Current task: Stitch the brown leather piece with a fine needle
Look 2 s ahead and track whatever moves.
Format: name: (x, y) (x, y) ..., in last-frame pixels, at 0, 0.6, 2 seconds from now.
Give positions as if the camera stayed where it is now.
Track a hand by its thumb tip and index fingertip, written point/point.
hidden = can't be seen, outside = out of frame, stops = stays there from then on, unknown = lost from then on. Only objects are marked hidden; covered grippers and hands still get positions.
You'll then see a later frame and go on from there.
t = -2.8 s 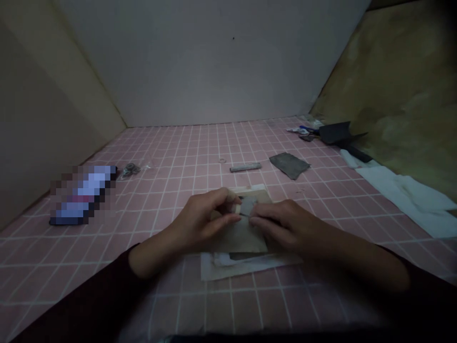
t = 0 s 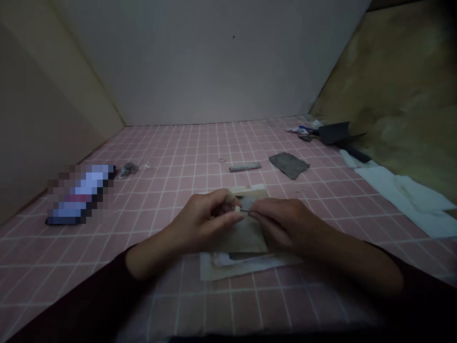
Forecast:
right hand: (256, 219)/(263, 230) (255, 219)/(263, 231) (252, 223)/(269, 241)

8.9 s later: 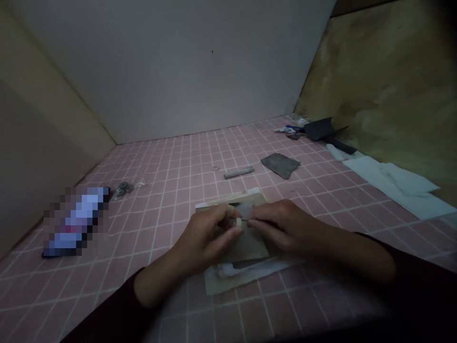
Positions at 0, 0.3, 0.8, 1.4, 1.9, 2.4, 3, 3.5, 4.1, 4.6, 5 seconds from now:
small cream ring: (239, 222) (238, 221) (238, 223) (241, 225) (237, 221) (236, 221) (236, 218) (232, 212) (222, 207) (226, 210) (227, 211)
left hand: (241, 230)/(240, 225) (236, 229)/(240, 220) (238, 231)/(239, 223) (238, 232)/(242, 223) (237, 229)/(238, 220) (238, 229)/(238, 220) (237, 226)/(237, 217) (234, 221)/(235, 211) (226, 212)/(225, 202) (230, 215)/(229, 205) (231, 217)/(231, 206)
right hand: (254, 226)/(265, 239) (253, 231)/(269, 244) (253, 233)/(270, 245) (252, 235)/(268, 249) (251, 230)/(266, 241) (253, 230)/(267, 242) (253, 226)/(268, 238) (253, 225)/(268, 237) (256, 220)/(267, 232) (256, 221)/(264, 233) (259, 219)/(260, 229)

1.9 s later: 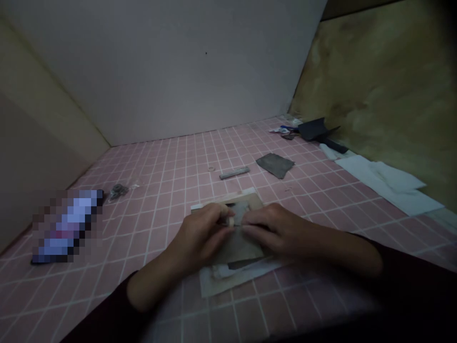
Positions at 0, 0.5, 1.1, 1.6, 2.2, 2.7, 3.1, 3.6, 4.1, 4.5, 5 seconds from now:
small cream ring: (231, 222) (231, 221) (231, 219) (226, 213) (217, 208) (220, 210) (221, 212) (231, 222) (231, 221) (234, 224) (231, 220)
thin metal needle file: (239, 225) (240, 226) (240, 223) (239, 218) (239, 215) (237, 216) (239, 212) (239, 218) stops
left hand: (232, 229)/(233, 221) (232, 230)/(232, 220) (232, 226)/(232, 217) (228, 222)/(230, 212) (221, 213)/(220, 203) (225, 216)/(224, 206) (225, 218)/(225, 206) (235, 230)/(235, 217) (235, 226)/(234, 221) (237, 233)/(234, 228) (234, 227)/(231, 225)
right hand: (246, 230)/(260, 241) (248, 230)/(262, 242) (248, 226)/(262, 238) (248, 225)/(262, 237) (250, 221)/(261, 232) (251, 222)/(259, 233) (253, 219)/(254, 229) (255, 226)/(255, 232) (255, 227)/(251, 230) (253, 229)/(254, 238) (254, 226)/(251, 233)

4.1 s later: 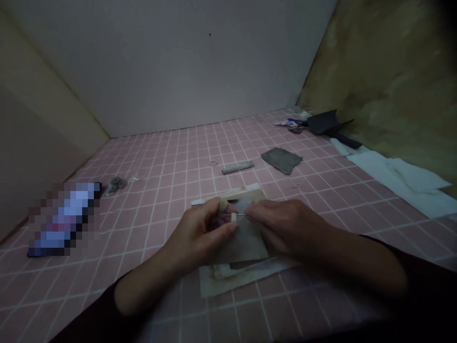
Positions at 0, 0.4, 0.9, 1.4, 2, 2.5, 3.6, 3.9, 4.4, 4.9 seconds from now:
left hand: (239, 224)/(237, 219) (240, 232)/(237, 227) (238, 225)/(234, 223) (238, 226)/(233, 224) (235, 217)/(227, 228) (234, 217)/(227, 230) (238, 227)/(233, 222) (236, 223)/(230, 223) (231, 212)/(224, 233) (234, 220)/(226, 228)
right hand: (260, 226)/(254, 228) (258, 228)/(258, 237) (259, 225)/(255, 231) (259, 225)/(256, 232) (260, 223)/(251, 225) (260, 221)/(251, 222) (255, 227)/(256, 236) (255, 226)/(252, 235) (260, 223)/(247, 221) (258, 225)/(251, 229)

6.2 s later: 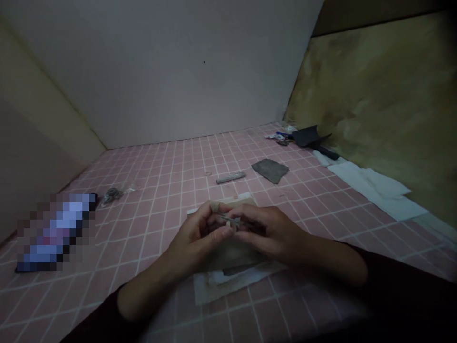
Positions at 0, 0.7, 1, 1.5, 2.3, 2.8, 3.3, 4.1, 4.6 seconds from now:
thin metal needle file: (228, 218) (233, 203) (230, 208) (232, 208) (234, 205) (233, 211) (232, 211) (233, 205) (229, 208)
left hand: (233, 227)/(232, 212) (242, 294)/(238, 271) (244, 267)/(255, 254) (260, 286)/(272, 246) (251, 289)/(238, 284) (255, 298)/(238, 292) (254, 297)/(240, 292) (232, 236)/(231, 214) (227, 233)/(229, 220)
right hand: (235, 237)/(227, 227) (233, 224)/(231, 222) (231, 235)/(218, 225) (231, 243)/(216, 234) (229, 237)/(230, 228) (229, 243)/(229, 232) (228, 243)/(227, 232) (231, 224)/(226, 228) (231, 212)/(234, 230)

